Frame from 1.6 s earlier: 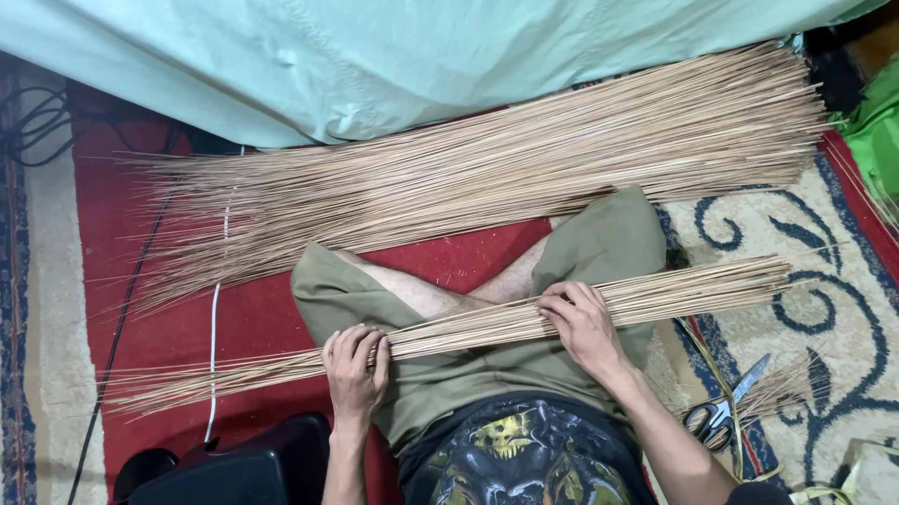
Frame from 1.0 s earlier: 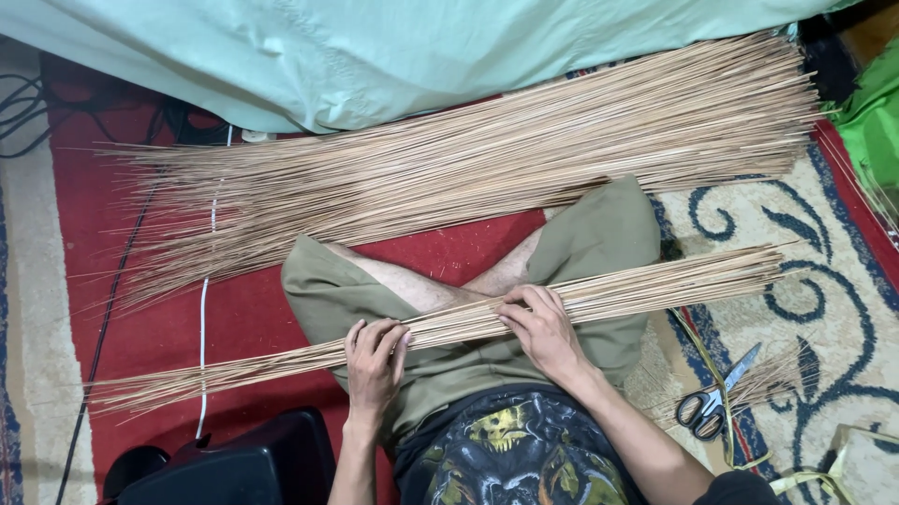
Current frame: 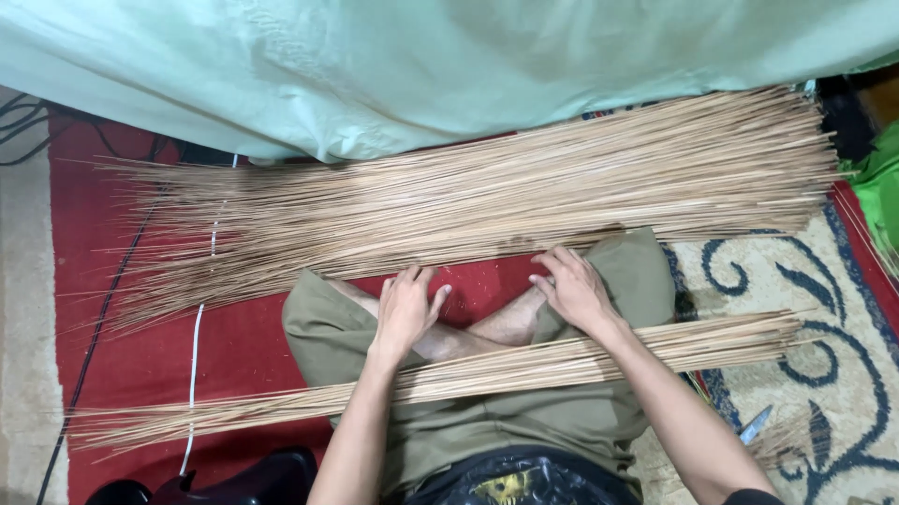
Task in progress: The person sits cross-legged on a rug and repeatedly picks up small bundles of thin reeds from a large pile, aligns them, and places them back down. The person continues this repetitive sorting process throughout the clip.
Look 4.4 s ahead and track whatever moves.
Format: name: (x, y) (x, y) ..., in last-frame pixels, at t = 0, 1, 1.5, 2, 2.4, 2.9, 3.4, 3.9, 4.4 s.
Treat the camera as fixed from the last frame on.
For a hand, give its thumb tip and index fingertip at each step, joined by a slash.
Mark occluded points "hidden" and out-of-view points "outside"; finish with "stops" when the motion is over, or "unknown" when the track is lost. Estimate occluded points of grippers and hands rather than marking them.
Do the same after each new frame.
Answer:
single thin reed: hidden hidden (471, 213) (461, 300) (466, 363) hidden hidden hidden hidden
left hand: (445, 288)/(438, 275) (430, 245)/(432, 237) (432, 230)/(432, 230) (402, 316)/(395, 312) (380, 382)/(373, 376) (417, 382)/(404, 381) (408, 367)/(404, 363) (434, 253)/(432, 242) (432, 252)/(433, 242)
right hand: (535, 278)/(535, 262) (545, 222)/(544, 220) (551, 214)/(549, 211) (583, 286)/(583, 276) (570, 345)/(571, 337) (519, 366)/(520, 362) (506, 364)/(507, 359) (527, 246)/(525, 228) (528, 234)/(529, 233)

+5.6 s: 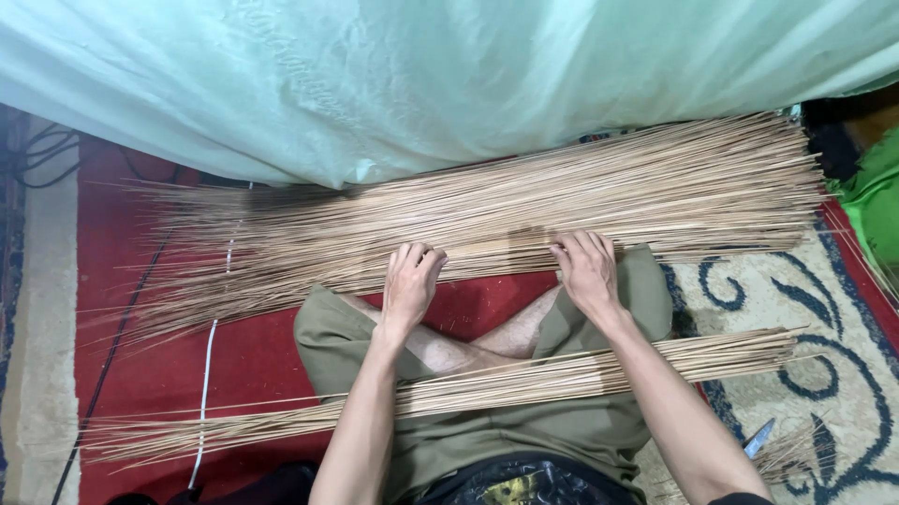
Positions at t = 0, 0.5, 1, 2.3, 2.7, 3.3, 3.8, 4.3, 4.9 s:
single thin reed: (485, 254) (477, 344) hidden hidden hidden hidden hidden hidden hidden
single thin reed: hidden hidden hidden hidden hidden (483, 263) (469, 360) hidden hidden
left hand: (445, 260)/(443, 258) (388, 368)/(388, 362) (433, 396)/(433, 391) (439, 274)/(434, 262) (442, 270)/(440, 264) (438, 275)/(439, 270) (411, 379)/(411, 371) (442, 392)/(442, 386) (450, 301)/(445, 296)
right hand: (553, 250)/(555, 245) (587, 334)/(584, 325) (546, 374)/(544, 371) (538, 258)/(535, 255) (533, 255)/(534, 256) (564, 256)/(563, 253) (573, 347)/(568, 342) (545, 376)/(540, 374) (557, 272)/(556, 265)

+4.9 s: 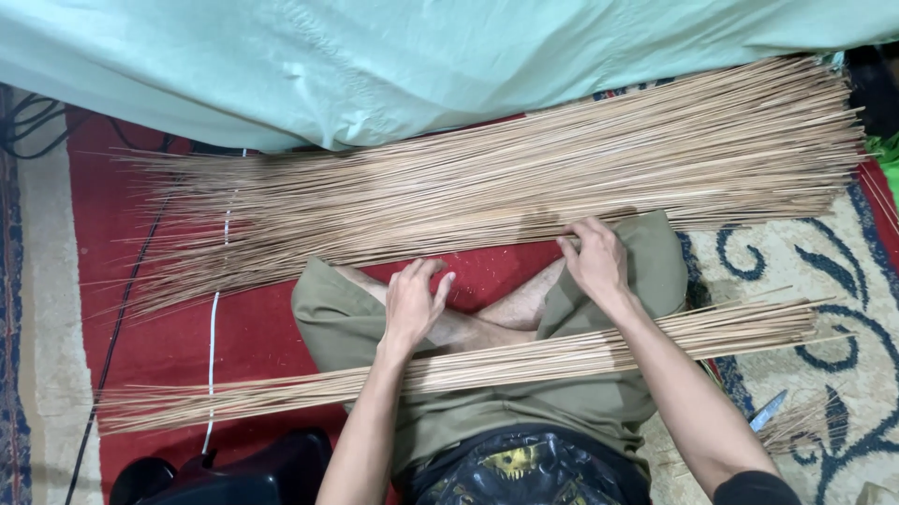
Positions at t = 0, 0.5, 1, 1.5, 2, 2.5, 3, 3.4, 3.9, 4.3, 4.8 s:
single thin reed: hidden hidden hidden hidden hidden hidden hidden (466, 236) (474, 330) hidden hidden
left hand: (452, 275)/(447, 270) (462, 241)/(460, 226) (489, 254)/(474, 215) (468, 253)/(470, 214) (460, 237)/(458, 230) (454, 233)/(455, 224) (458, 227)/(455, 224) (448, 250)/(448, 241) (390, 353)/(394, 344) (390, 388)/(385, 370) (427, 275)/(418, 264)
right hand: (565, 244)/(565, 236) (616, 200)/(634, 194) (619, 198)/(614, 194) (509, 280)/(507, 281) (527, 244)/(530, 238) (542, 215)/(539, 213) (540, 212)/(539, 213) (561, 223)/(558, 219) (624, 316)/(617, 308) (594, 348)/(587, 337) (549, 253)/(547, 240)

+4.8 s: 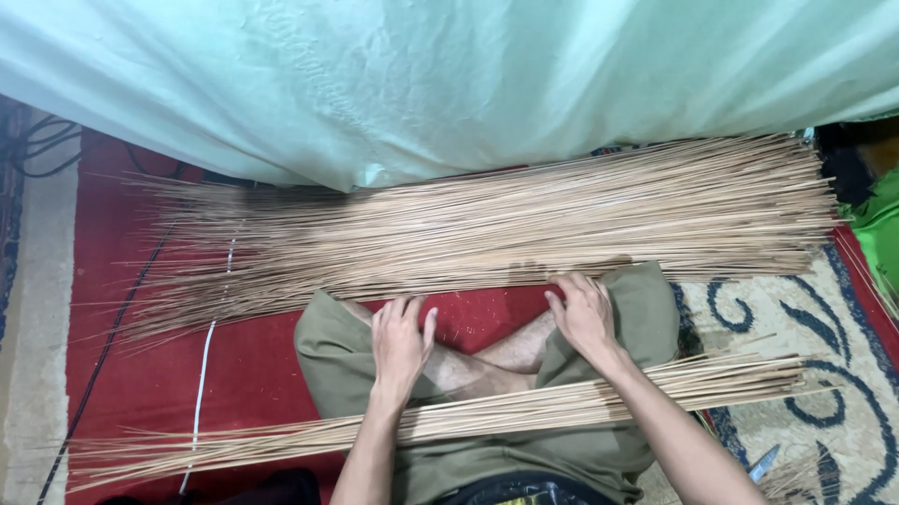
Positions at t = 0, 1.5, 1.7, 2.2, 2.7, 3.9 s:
single thin reed: hidden (484, 303) (485, 353) hidden hidden hidden
left hand: (433, 311)/(424, 299) (403, 325)/(405, 314) (390, 375)/(390, 362) (437, 425)/(430, 419) (445, 406)/(440, 395) (452, 284)/(452, 274)
right hand: (550, 295)/(549, 282) (612, 294)/(605, 285) (605, 337)/(600, 331) (548, 406)/(548, 394) (552, 391)/(549, 376) (543, 271)/(543, 271)

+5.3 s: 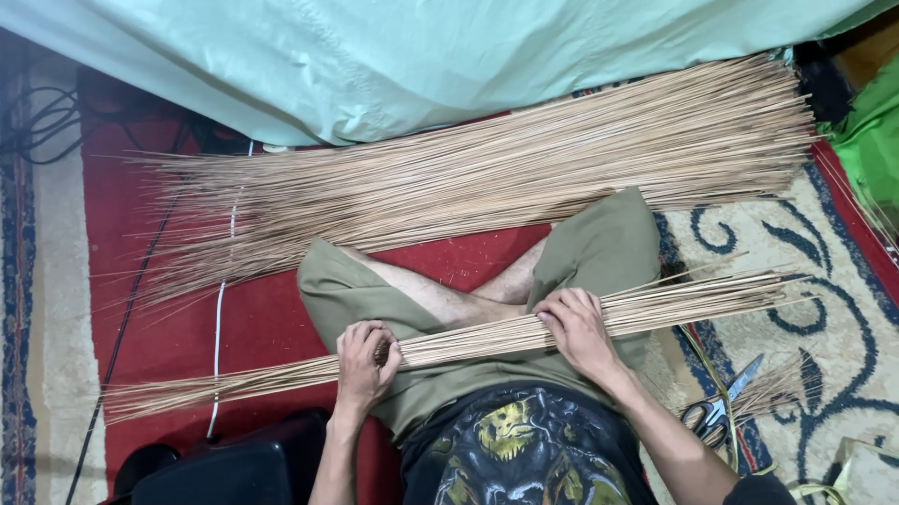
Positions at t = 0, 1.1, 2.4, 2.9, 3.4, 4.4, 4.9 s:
single thin reed: hidden hidden hidden (462, 198) (452, 273) hidden hidden
left hand: (397, 343)/(392, 346) (419, 305)/(405, 313) (428, 224)/(431, 225) (419, 216)/(418, 214) (394, 292)/(394, 284) (421, 291)/(413, 292) (442, 236)/(440, 229)
right hand: (540, 317)/(536, 315) (524, 275)/(530, 268) (530, 205)/(531, 206) (552, 192)/(549, 191) (581, 248)/(576, 244) (550, 274)/(550, 268) (530, 218)/(528, 214)

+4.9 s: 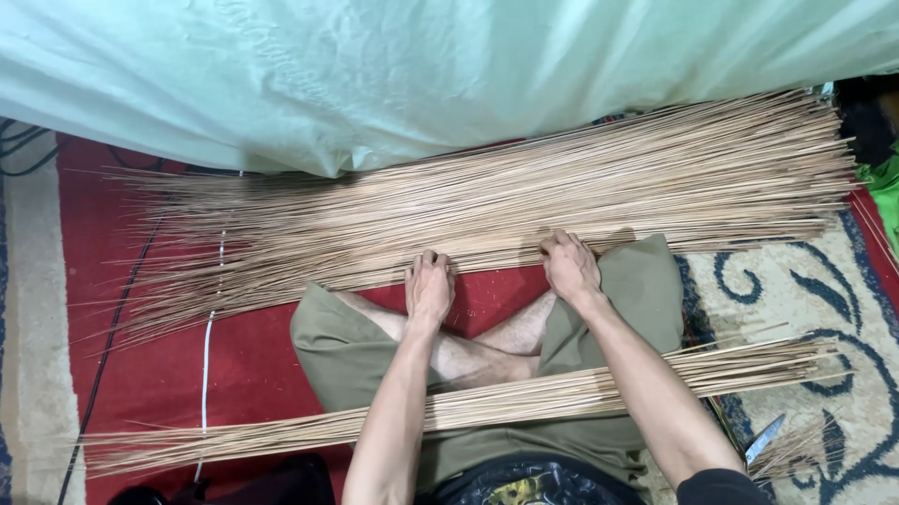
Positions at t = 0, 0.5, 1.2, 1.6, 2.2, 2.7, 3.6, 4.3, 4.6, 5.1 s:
single thin reed: hidden hidden hidden (453, 297) (423, 395) hidden hidden hidden hidden hidden
single thin reed: hidden hidden hidden hidden hidden hidden hidden (478, 256) (462, 332) hidden
left hand: (450, 276)/(448, 267) (450, 275)/(449, 260) (448, 258)/(448, 258) (433, 314)/(436, 306) (388, 410)/(392, 399) (398, 401)/(394, 398) (429, 268)/(435, 257) (448, 271)/(446, 264) (430, 350)/(431, 340) (405, 407)/(398, 410)
right hand: (545, 259)/(543, 253) (546, 254)/(543, 250) (553, 242)/(554, 238) (595, 277)/(592, 270) (572, 375)/(570, 368) (565, 375)/(563, 365) (542, 255)/(537, 252) (562, 252)/(562, 247) (589, 307)/(589, 300) (575, 384)/(570, 372)

